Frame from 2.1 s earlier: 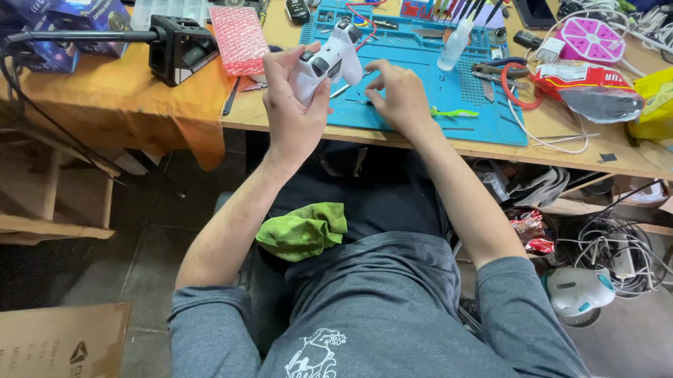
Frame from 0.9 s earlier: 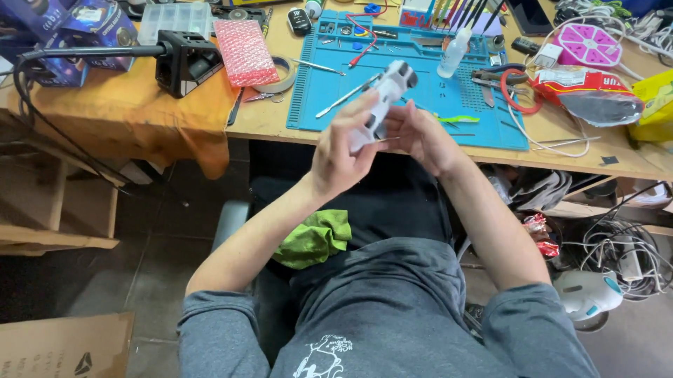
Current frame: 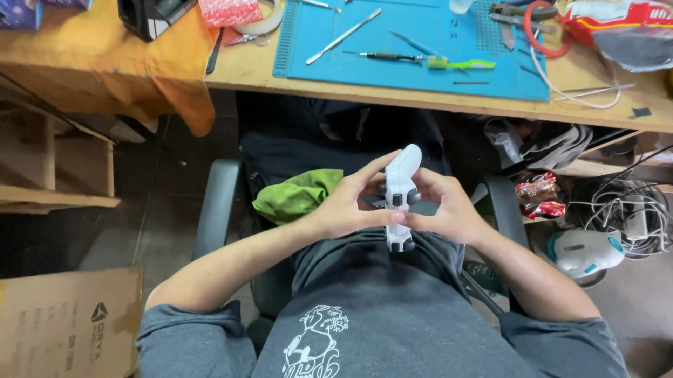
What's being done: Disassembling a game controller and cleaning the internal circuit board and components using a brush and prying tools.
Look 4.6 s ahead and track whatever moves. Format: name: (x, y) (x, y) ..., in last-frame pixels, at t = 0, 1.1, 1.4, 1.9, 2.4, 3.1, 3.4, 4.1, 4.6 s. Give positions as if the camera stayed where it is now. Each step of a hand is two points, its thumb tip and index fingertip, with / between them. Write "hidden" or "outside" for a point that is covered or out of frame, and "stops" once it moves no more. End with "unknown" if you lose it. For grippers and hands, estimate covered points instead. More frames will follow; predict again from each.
white controller front half with green circuit board: (395, 197) (385, 207) (385, 207) (384, 203) stops
white controller back shell: (405, 193) (394, 203) (394, 203) (393, 199) stops
left hand: (406, 220)/(404, 150) (395, 227)/(397, 189) (395, 227)/(395, 190) (392, 222)/(386, 187) (399, 231)/(390, 186) (393, 226)/(388, 187) stops
right hand: (390, 219)/(392, 183) (381, 233)/(390, 197) (379, 231)/(391, 198) (377, 233)/(386, 202) (380, 234)/(391, 209) (379, 228)/(384, 208) (379, 228)/(384, 207) (378, 227)/(387, 206) (381, 230)/(393, 209)

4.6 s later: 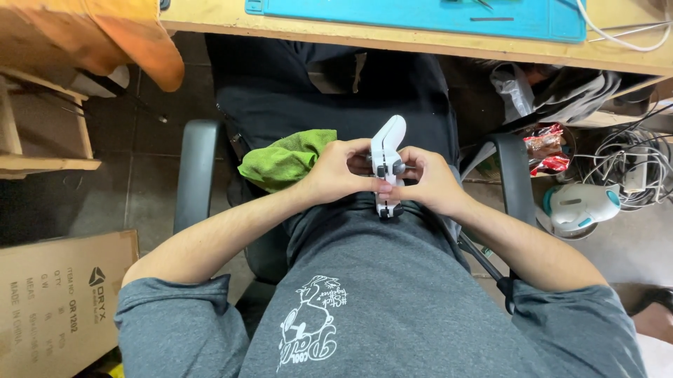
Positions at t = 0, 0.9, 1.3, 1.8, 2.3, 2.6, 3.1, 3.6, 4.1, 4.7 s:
white controller front half with green circuit board: (380, 166) (377, 161) (375, 158) (376, 154) (362, 133) (363, 145) (375, 188) (383, 246) (387, 275) (392, 281)
white controller back shell: (392, 163) (396, 157) (398, 153) (404, 145) (451, 16) outside outside outside hidden hidden
small black shoulder button: hidden hidden hidden hidden hidden hidden (393, 137) (412, 198) (415, 223) hidden
left hand: (395, 192)/(391, 149) (388, 182)/(388, 145) (387, 173)/(386, 139) (386, 164)/(382, 133) (355, 114)/(371, 105) (350, 109)/(392, 127) (375, 153)/(411, 157) (398, 213)/(436, 215) (410, 243)/(425, 261) (413, 250)/(426, 268)
right hand: (381, 199)/(394, 174) (381, 195)/(395, 168) (381, 189)/(397, 159) (386, 174)/(404, 149) (430, 65)/(462, 30) outside outside (416, 195)/(408, 189) (417, 224)/(406, 219) (417, 230)/(400, 224)

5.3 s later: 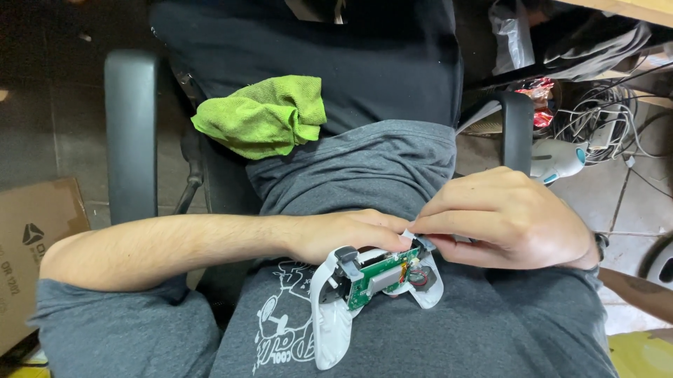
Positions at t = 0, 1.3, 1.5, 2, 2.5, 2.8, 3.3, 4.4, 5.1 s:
white controller front half with green circuit board: (382, 277) (381, 279) (381, 280) (378, 282) (367, 289) (368, 287) (365, 288) (366, 288) (363, 284)
left hand: (410, 245)/(429, 261) (412, 248)/(430, 265) (412, 249)/(437, 261) (409, 250)/(429, 260) (407, 267)/(443, 249) (405, 264)/(438, 227) (402, 267)/(434, 225) (403, 268)/(438, 226) (397, 260)/(430, 227)
right hand: (428, 246)/(412, 228) (425, 240)/(416, 231) (428, 249)/(421, 234) (437, 228)/(427, 230) (508, 247)/(526, 238) (439, 287)/(520, 276) (416, 269)/(497, 294) (497, 314)/(488, 298) (478, 305)/(480, 305)

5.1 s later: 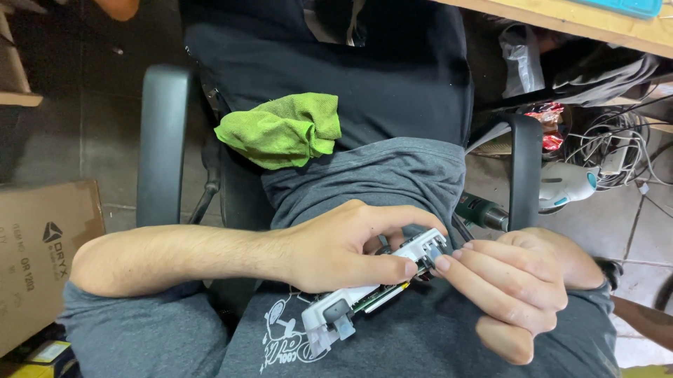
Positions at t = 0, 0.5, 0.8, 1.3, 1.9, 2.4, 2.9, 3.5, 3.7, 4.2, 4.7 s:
white controller front half with green circuit board: (376, 292) (374, 293) (373, 294) (374, 294) (372, 293) (373, 291) (373, 280) (375, 285) (377, 285) (375, 276) (372, 271)
small black shoulder button: hidden hidden hidden hidden hidden hidden hidden hidden hidden (475, 201) (457, 214)
left hand: (411, 269)/(443, 239) (403, 270)/(441, 240) (402, 275)/(442, 241) (405, 275)/(441, 242) (401, 275)/(436, 246) (408, 272)/(440, 243) (409, 256)/(447, 238) (407, 259)/(445, 246) (411, 265)/(447, 247) (403, 251)/(444, 228) (406, 245)/(441, 220)
right hand: (491, 316)/(492, 317) (484, 321)/(489, 318) (489, 325)/(495, 319) (476, 299)/(499, 312) (476, 299)/(482, 306) (469, 276)/(530, 282) (486, 237)/(470, 243) (468, 266)/(431, 239) (446, 239)/(433, 237) (462, 215)/(493, 190) (450, 236)/(455, 208)

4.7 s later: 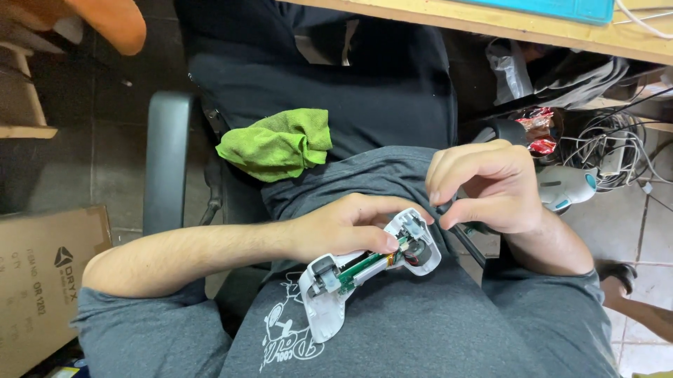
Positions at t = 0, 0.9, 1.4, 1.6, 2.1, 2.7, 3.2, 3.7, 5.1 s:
white controller front half with green circuit board: (367, 268) (369, 260) (366, 260) (366, 259) (368, 256) stops
small black shoulder button: (442, 207) (407, 209) stops
right hand: (436, 228)/(440, 202) (410, 214)/(408, 206) (412, 211)/(409, 205) (412, 206)/(408, 201) (408, 204)/(407, 199) (405, 206)/(405, 199) (411, 207)/(405, 204) (411, 207)/(407, 207) (414, 208)/(414, 193)

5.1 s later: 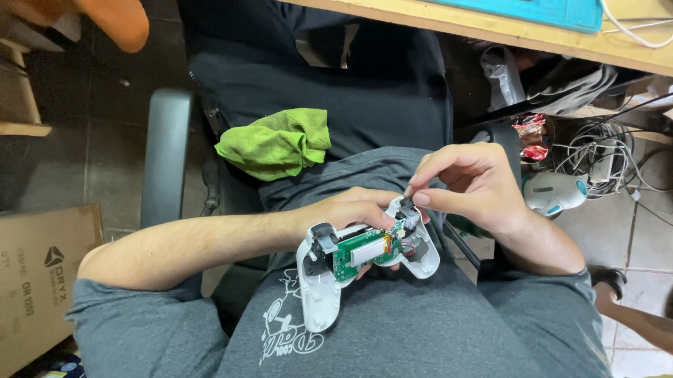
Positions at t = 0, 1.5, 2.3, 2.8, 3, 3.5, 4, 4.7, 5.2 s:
white controller front half with green circuit board: (366, 249) (367, 256) (364, 261) (361, 260) (365, 256) (364, 255) (363, 254) (363, 251) (371, 209)
small black shoulder button: (407, 203) (405, 211) (406, 215) (404, 215) (407, 211) (406, 212) (405, 211) (406, 209) (402, 161)
left hand: (394, 226)/(431, 218) (400, 245)/(433, 232) (393, 243)/(441, 216) (394, 241)/(440, 216) (394, 231)/(435, 206) (396, 233)/(441, 212) (392, 233)/(438, 213) (393, 228)/(437, 206) (390, 185)/(419, 174)
right hand: (413, 204)/(413, 189) (406, 210)/(403, 206) (425, 219)/(408, 211) (425, 218)/(407, 211) (429, 214)/(411, 208) (427, 212)/(411, 210) (427, 212)/(410, 208) (424, 208)/(408, 205) (420, 158)/(414, 145)

